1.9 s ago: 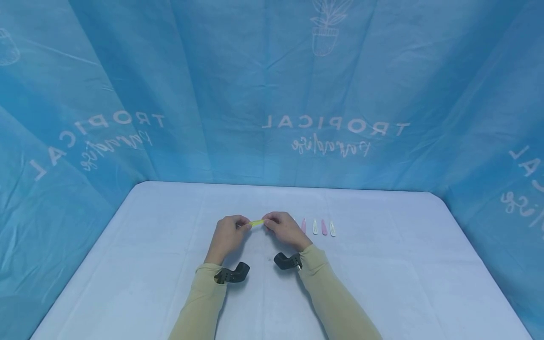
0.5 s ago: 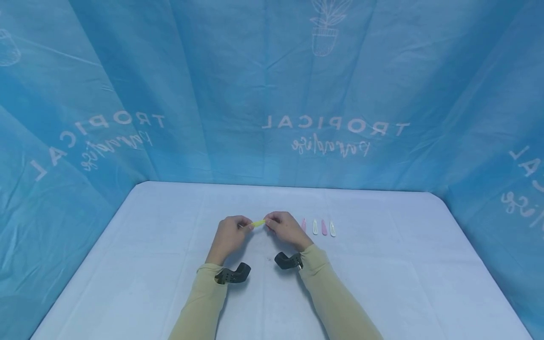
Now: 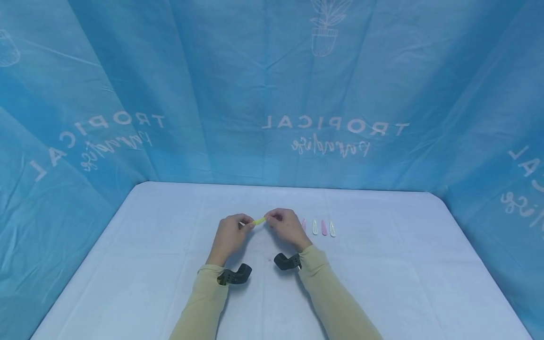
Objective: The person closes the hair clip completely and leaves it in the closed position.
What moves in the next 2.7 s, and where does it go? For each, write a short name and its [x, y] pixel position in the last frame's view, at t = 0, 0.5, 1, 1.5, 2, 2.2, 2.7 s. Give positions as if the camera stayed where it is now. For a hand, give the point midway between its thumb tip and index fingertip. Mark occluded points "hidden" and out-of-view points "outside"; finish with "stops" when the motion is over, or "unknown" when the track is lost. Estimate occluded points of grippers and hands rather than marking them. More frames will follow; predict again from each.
yellow snap hair clip: [260, 222] [262, 220] [271, 221] [276, 219] [281, 220] [282, 222] [285, 225]
left hand: [255, 224] [257, 223] [268, 226] [274, 225] [280, 226] [282, 227] [284, 229]
right hand: [267, 219] [269, 214] [274, 212] [279, 211] [282, 213] [283, 215] [287, 218]

